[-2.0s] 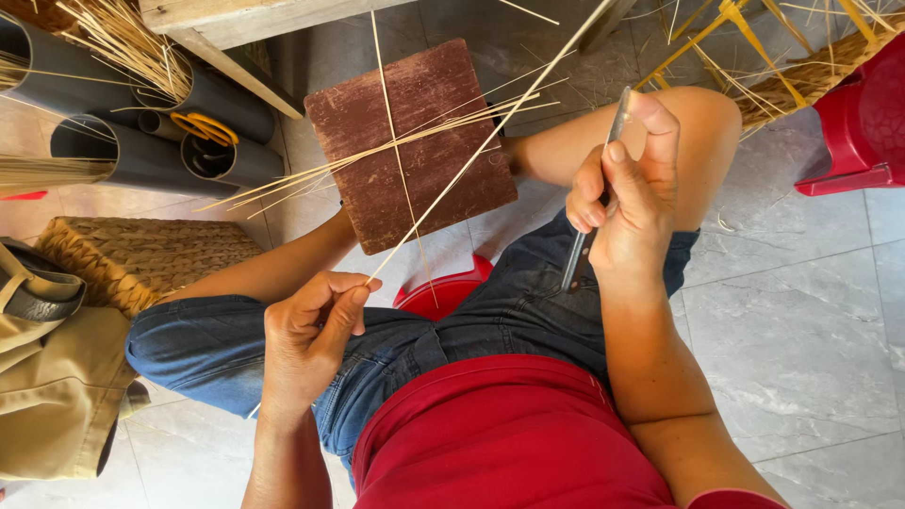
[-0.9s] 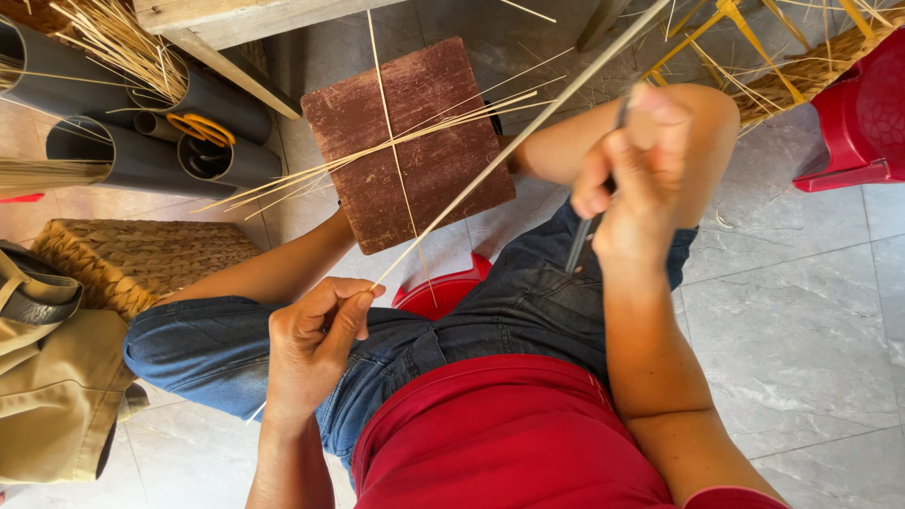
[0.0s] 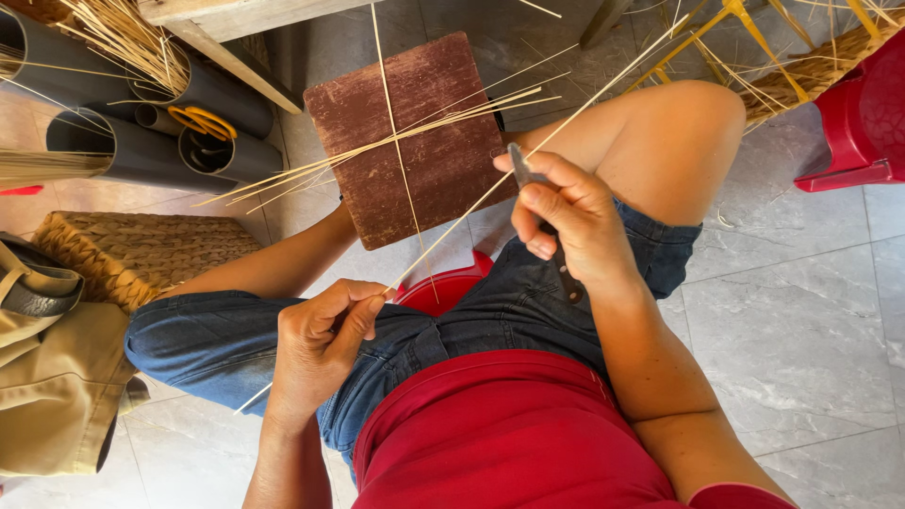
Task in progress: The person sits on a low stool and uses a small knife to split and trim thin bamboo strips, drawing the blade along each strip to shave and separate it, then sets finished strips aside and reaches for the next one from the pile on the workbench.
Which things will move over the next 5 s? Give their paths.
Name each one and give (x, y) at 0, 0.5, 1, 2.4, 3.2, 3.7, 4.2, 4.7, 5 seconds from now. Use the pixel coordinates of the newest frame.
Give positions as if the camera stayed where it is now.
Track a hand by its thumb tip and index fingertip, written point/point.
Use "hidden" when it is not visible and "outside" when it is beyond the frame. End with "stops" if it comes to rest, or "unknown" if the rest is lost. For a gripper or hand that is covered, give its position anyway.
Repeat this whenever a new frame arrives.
small knife with dark handle: (544, 223) (697, 161) (488, 259) (518, 251) (498, 265) (652, 163) (489, 271) (526, 242) (565, 219)
thin bamboo strip: (470, 212) (422, 209) (469, 205) (469, 193) (476, 202) (486, 200) (471, 213) (470, 215) (466, 223)
left hand: (382, 300)/(385, 295) (342, 301)/(351, 296) (404, 274)/(407, 271) (446, 253)/(452, 226) (420, 254)/(415, 249) (392, 272)/(391, 269) (414, 272)/(419, 269) (387, 289)/(392, 286) (361, 305)/(367, 300)
right hand: (529, 188)/(502, 162) (723, 99)/(723, 68) (465, 240)/(435, 215) (510, 215)/(493, 167) (474, 242)/(448, 211) (678, 108)/(670, 71) (471, 247)/(442, 219) (511, 206)/(482, 191) (562, 178)/(534, 158)

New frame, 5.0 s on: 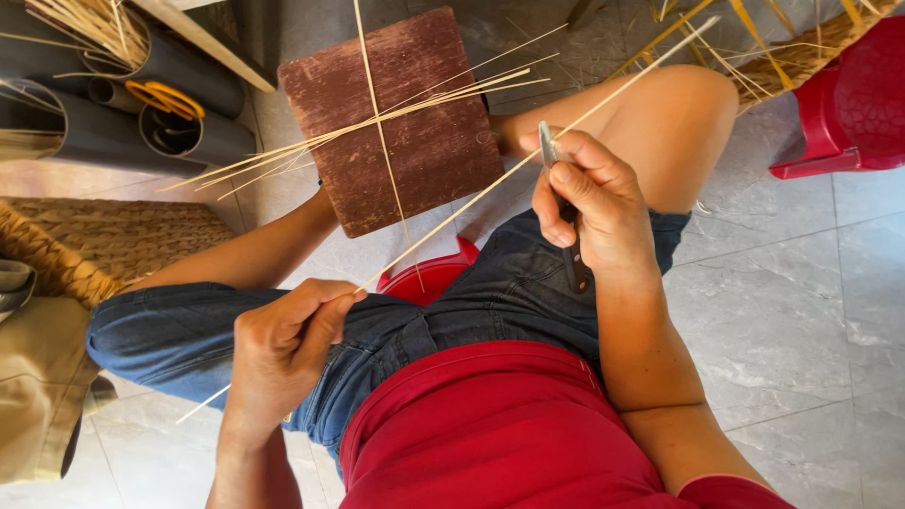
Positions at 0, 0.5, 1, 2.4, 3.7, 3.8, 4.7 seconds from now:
small knife with dark handle: (563, 208) (638, 163) (471, 266) (694, 153) (602, 168) (630, 153) (542, 182)
thin bamboo strip: (460, 212) (422, 239) (426, 212) (434, 217) (433, 213) (418, 226) (262, 225)
left hand: (349, 299)/(355, 294) (310, 317)/(316, 311) (361, 278)/(371, 275) (323, 304)/(331, 298) (326, 301)/(334, 297) (317, 303)/(324, 299) (469, 480)/(514, 447)
right hand: (561, 165)/(531, 144) (663, 113)/(644, 82) (450, 244)/(417, 205) (725, 95)/(710, 65) (603, 123)/(582, 97) (647, 103)/(631, 73) (505, 175)/(499, 170)

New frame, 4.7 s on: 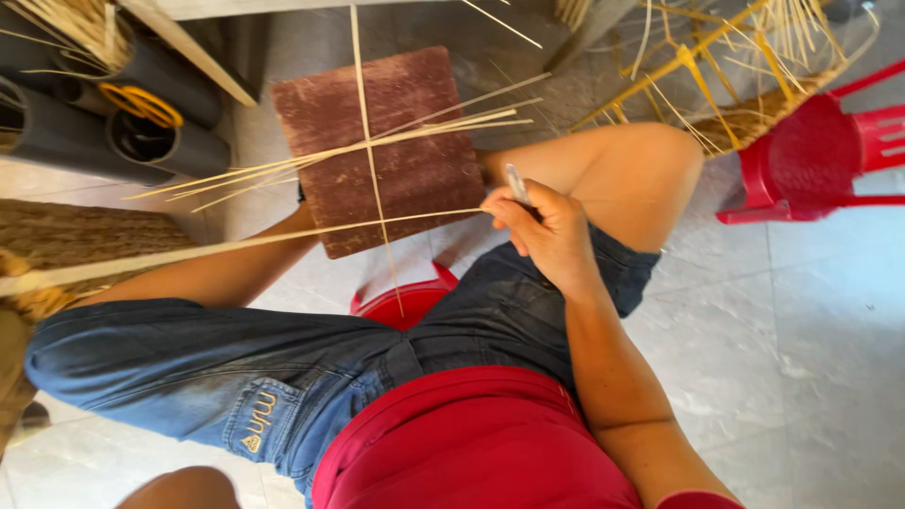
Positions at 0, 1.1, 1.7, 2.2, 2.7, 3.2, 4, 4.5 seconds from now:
small knife with dark handle: (534, 216) (533, 231) (527, 235) (523, 238) (528, 201) outside (463, 243) (453, 238)
thin bamboo strip: (254, 242) (230, 229) (216, 245) (203, 246) (203, 161) outside hidden hidden
left hand: (516, 505)/(564, 471) outside (520, 312)/(531, 237) (478, 289)/(498, 251) (404, 223)/(432, 213) (343, 224)/(365, 223) (321, 156)/(322, 145) (355, 141)/(350, 138)
right hand: (500, 207)/(494, 202) (503, 209)/(496, 207) (495, 215)/(492, 207) (495, 214)/(490, 216) (496, 176)/(491, 172) outside (448, 231)/(439, 224) (438, 230)/(424, 226)

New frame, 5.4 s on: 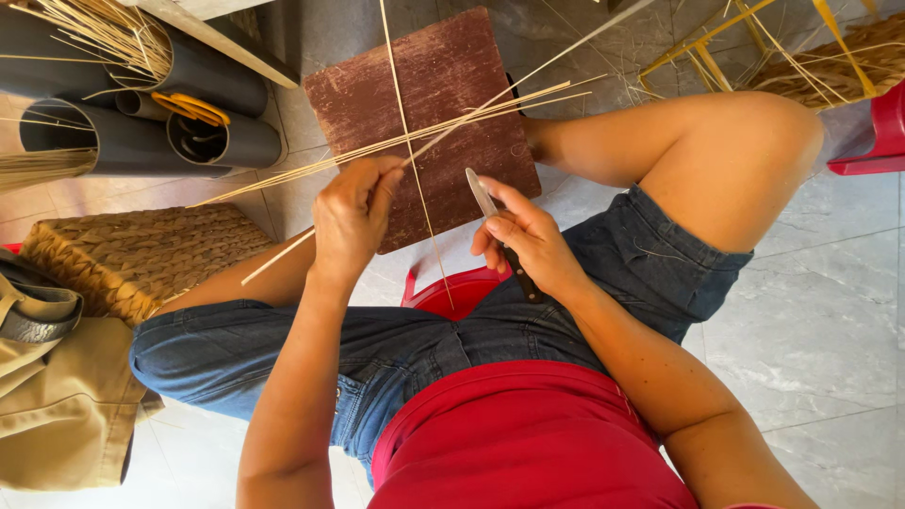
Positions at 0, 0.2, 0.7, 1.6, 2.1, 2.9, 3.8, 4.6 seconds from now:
small knife with dark handle: (503, 236) (510, 239) (619, 208) (528, 281) (739, 205) (627, 253) (526, 294) (565, 296)
thin bamboo strip: (445, 133) (518, 163) (494, 224) (503, 234) (421, 277) (522, 238) (487, 256) (214, 276)
left hand: (395, 172)/(395, 166) (427, 218)/(425, 210) (382, 300)/(384, 291) (411, 326)/(421, 323) (343, 356)/(355, 350) (385, 352)/(393, 345) (411, 333)/(419, 327) (238, 313)/(241, 290)
right hand: (490, 222)/(477, 181) (500, 226)/(488, 176) (624, 189)/(611, 148) (515, 270)/(491, 237) (767, 168)/(763, 126) (626, 230)/(602, 193) (514, 282)/(488, 243) (563, 282)/(530, 261)

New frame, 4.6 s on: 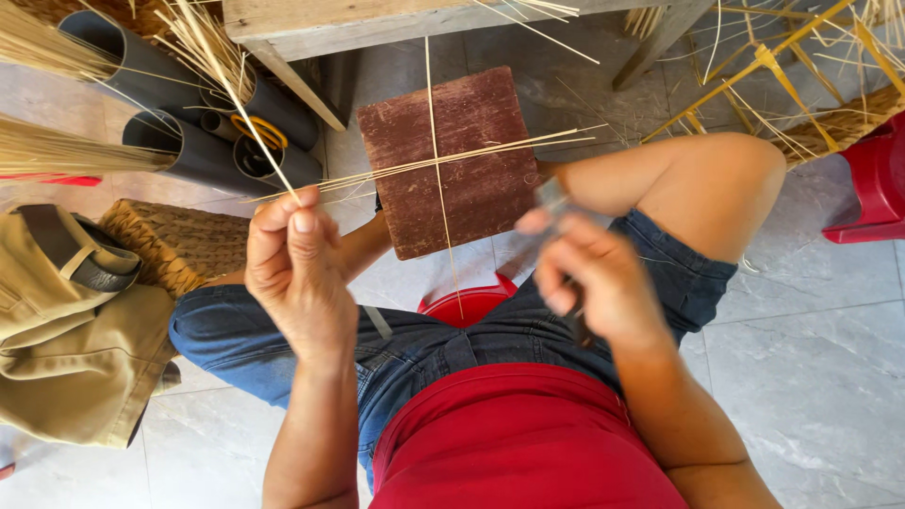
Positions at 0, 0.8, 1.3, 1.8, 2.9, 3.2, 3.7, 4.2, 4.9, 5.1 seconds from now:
small knife with dark handle: (566, 264) (547, 251) (517, 278) (634, 210) (628, 211) (660, 195) (552, 261) (530, 294) (543, 293) (538, 293)
thin bamboo strip: (290, 191) (495, 223) (510, 224) (471, 260) (466, 256) (412, 246) (470, 233) (465, 231) (499, 264) (487, 265)
left hand: (305, 215)/(309, 201) (505, 295)/(512, 286) (465, 270)/(475, 255) (412, 296)/(421, 286) (392, 304)/(405, 309) (373, 295)/(390, 295) (439, 270)/(455, 270) (468, 254)/(463, 252) (476, 281)/(483, 278) (475, 279)/(473, 273)
right hand: (564, 250)/(537, 235) (548, 225)/(529, 186) (506, 255)/(481, 222) (641, 185)/(624, 158) (635, 184)/(613, 156) (662, 171)/(702, 112) (540, 239)/(517, 223) (507, 288)/(493, 281) (521, 270)/(506, 240) (518, 271)/(504, 244)

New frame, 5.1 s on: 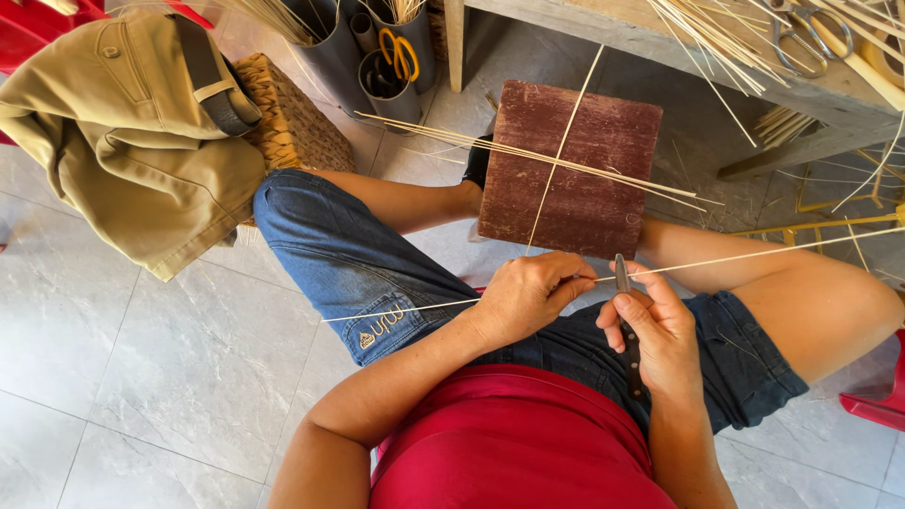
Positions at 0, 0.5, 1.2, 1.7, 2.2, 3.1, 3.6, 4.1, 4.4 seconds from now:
small knife with dark handle: (629, 327) (850, 322) (643, 318) (725, 308) (654, 337) (770, 330) (649, 324) (781, 333) (621, 332)
thin bamboo strip: (608, 279) (583, 262) (639, 263) (583, 268) (615, 248) (551, 264) (585, 280) (525, 249) (596, 279)
left hand: (590, 286)/(587, 280) (539, 272)/(542, 272) (565, 281)/(565, 280) (520, 278)/(522, 278) (553, 270)/(556, 263) (525, 271)/(525, 267) (563, 284)/(559, 282) (511, 258)/(506, 256) (577, 287)/(574, 280)
right hand: (622, 297)/(616, 267) (890, 297)/(900, 273) (637, 291)/(619, 261) (741, 281)/(729, 250) (652, 305)/(649, 254) (792, 297)/(797, 262) (652, 289)/(641, 260) (810, 296)/(810, 272) (613, 299)/(602, 267)

